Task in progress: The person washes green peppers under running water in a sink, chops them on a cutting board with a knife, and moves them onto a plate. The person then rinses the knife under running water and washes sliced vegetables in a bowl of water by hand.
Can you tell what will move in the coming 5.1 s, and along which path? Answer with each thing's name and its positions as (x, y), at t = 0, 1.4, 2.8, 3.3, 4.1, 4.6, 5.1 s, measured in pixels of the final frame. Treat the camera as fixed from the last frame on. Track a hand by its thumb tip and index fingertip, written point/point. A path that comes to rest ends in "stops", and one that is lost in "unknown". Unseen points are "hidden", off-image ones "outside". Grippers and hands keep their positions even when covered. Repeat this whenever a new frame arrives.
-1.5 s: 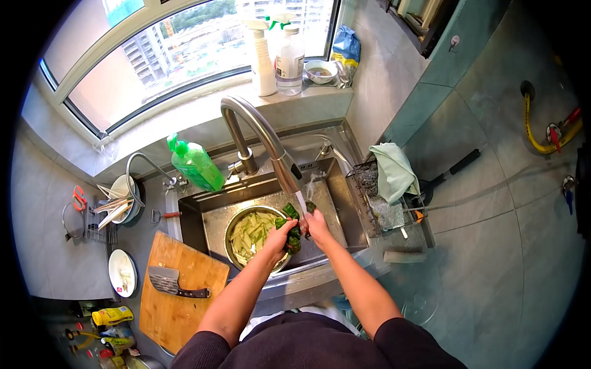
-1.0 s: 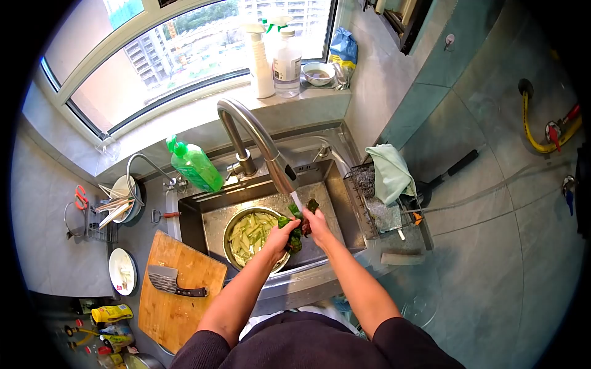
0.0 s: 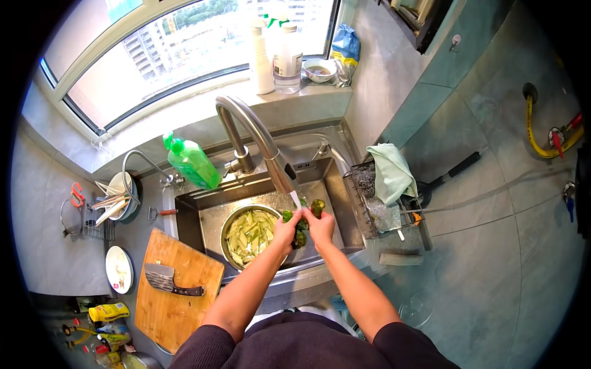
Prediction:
bunch of green peppers: (303, 221) (305, 215) (307, 215) (306, 210) (309, 213) (311, 209) (315, 210)
left hand: (299, 209)/(301, 214) (297, 203)/(297, 203) (303, 210)/(302, 205) (298, 209)/(295, 201) (303, 209)/(299, 200) (298, 197)/(299, 199) (303, 205)/(307, 201)

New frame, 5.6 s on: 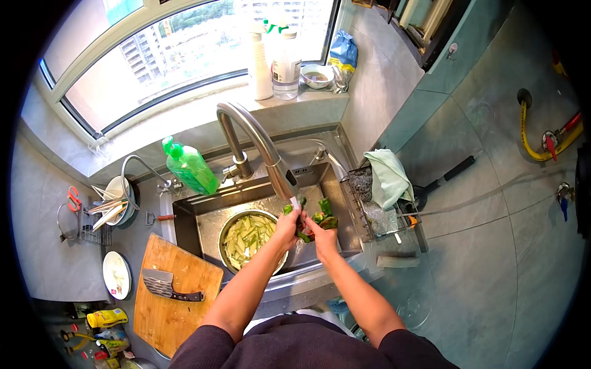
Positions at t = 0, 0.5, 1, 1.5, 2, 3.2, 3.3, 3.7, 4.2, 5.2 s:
bunch of green peppers: (312, 219) (311, 214) (312, 211) (314, 210) (313, 210) (320, 217) (320, 217) (321, 216) (326, 216) (315, 211)
left hand: (295, 202)/(300, 213) (301, 207)/(304, 213) (295, 208)/(297, 214) (295, 207)/(301, 207) (307, 215)/(306, 217) (302, 200)/(306, 212) (299, 197)/(300, 212) (298, 206)/(304, 208) (300, 208)/(304, 204) (302, 215)/(305, 210)
right hand: (306, 219)/(311, 216) (306, 207)/(308, 208) (308, 206)/(314, 203) (308, 206)/(312, 201) (307, 210)/(310, 209) (312, 220)/(316, 214) (312, 220)/(316, 214) (313, 218)/(318, 212) (317, 218)/(323, 211) (305, 211)/(309, 209)

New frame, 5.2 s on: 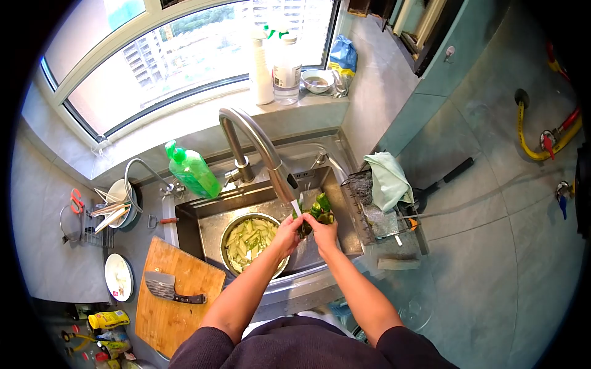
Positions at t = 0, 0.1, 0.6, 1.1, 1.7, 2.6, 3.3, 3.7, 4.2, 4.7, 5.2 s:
bunch of green peppers: (316, 214) (313, 213) (309, 212) (310, 214) (297, 213) (299, 214) (302, 214) (301, 217) (295, 222) stops
left hand: (303, 218)/(307, 214) (303, 220)/(305, 215) (298, 218)/(300, 219) (301, 215)/(305, 217) (292, 213)/(292, 212) (291, 212)/(296, 217) (297, 226)/(299, 209) (292, 212)/(290, 203) (293, 214)/(293, 209) (296, 214)/(294, 217) (293, 211)/(294, 215)
right hand: (306, 214)/(310, 212) (303, 216)/(307, 213) (302, 211)/(304, 211) (305, 218)/(306, 215) (298, 220)/(298, 222) (301, 220)/(303, 225) (298, 219)/(302, 215) (300, 225)/(305, 220) (301, 225)/(305, 234) (299, 220)/(306, 225) (301, 217)/(304, 224)

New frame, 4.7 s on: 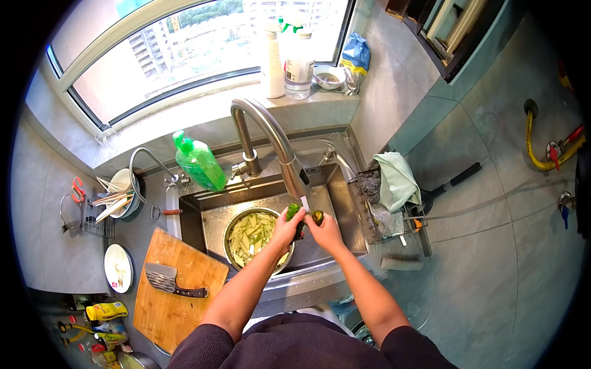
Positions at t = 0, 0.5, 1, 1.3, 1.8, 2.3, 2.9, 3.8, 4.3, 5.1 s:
bunch of green peppers: (300, 219) (301, 217) (301, 221) (299, 220) (305, 223) (285, 225) (286, 220) (293, 217) (296, 217) (303, 216)
left hand: (304, 210)/(302, 213) (301, 207)/(302, 211) (301, 207)/(305, 217) (293, 205)/(303, 211) (306, 212)/(313, 214) (286, 212)/(293, 216) (289, 211)/(295, 209) (300, 208)/(303, 211) (304, 209)/(305, 210) (307, 205)/(314, 209)
right hand: (307, 216)/(313, 221) (309, 213)/(311, 221) (308, 214)/(310, 220) (306, 219)/(307, 221) (307, 220)/(311, 220) (306, 204)/(303, 214) (304, 203)/(297, 203) (305, 208)/(301, 209) (311, 216)/(311, 211) (312, 213)/(313, 199)

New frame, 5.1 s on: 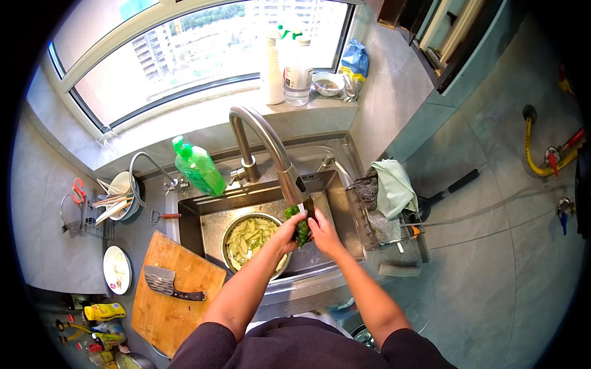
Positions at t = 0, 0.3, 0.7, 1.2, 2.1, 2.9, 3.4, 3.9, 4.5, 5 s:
bunch of green peppers: (300, 222) (305, 215) (297, 217) (303, 220) (222, 222) (243, 257) (158, 317) (153, 338) (158, 346) (165, 350)
cleaver with dark handle: (167, 284) (167, 284) (167, 284) (167, 284) (167, 284) (167, 284) (164, 279) (158, 319) (176, 330) (180, 324)
left hand: (304, 212)/(312, 215) (300, 206)/(314, 207) (306, 209)/(311, 212) (311, 217)/(310, 214) (227, 214)/(226, 213) (249, 259)/(241, 253) (158, 314)/(155, 311) (149, 334)/(149, 333) (152, 342)/(152, 341) (160, 348)/(160, 347)
right hand: (309, 219)/(310, 205) (308, 224)/(316, 205) (309, 221)/(311, 209) (319, 228)/(318, 219) (243, 181)/(236, 185) (254, 263)/(252, 255) (183, 303)/(166, 289) (166, 333)/(157, 324) (188, 340)/(182, 333) (197, 334)/(182, 329)

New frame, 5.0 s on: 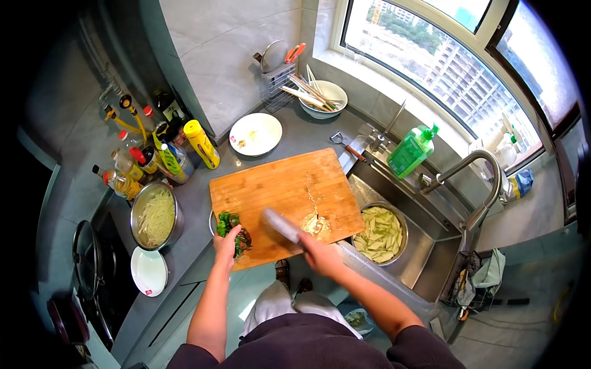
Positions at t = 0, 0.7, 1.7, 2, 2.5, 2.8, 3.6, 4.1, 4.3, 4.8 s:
bunch of green peppers: (233, 232) (253, 212) (262, 198) (271, 196) (262, 187) stops
cleaver with dark handle: (285, 228) (327, 202) (343, 183) (344, 186) (336, 196) (338, 196) (379, 198) (373, 194) (373, 191) (359, 192)
left hand: (237, 226)/(233, 225) (262, 208)/(259, 207) (270, 196)/(266, 193) (275, 197)/(271, 183) (286, 195)/(299, 172) (330, 213)/(354, 201) (361, 205)/(380, 187) (352, 184)/(356, 164) (350, 183)/(354, 165) (339, 189)/(338, 188)
right hand: (309, 251)/(301, 234) (337, 228)/(339, 209) (344, 205)/(348, 189) (345, 213)/(350, 193) (336, 220)/(340, 202) (344, 226)/(344, 211) (386, 212)/(384, 216) (377, 206)/(376, 206) (377, 203)/(375, 203) (368, 211)/(367, 208)

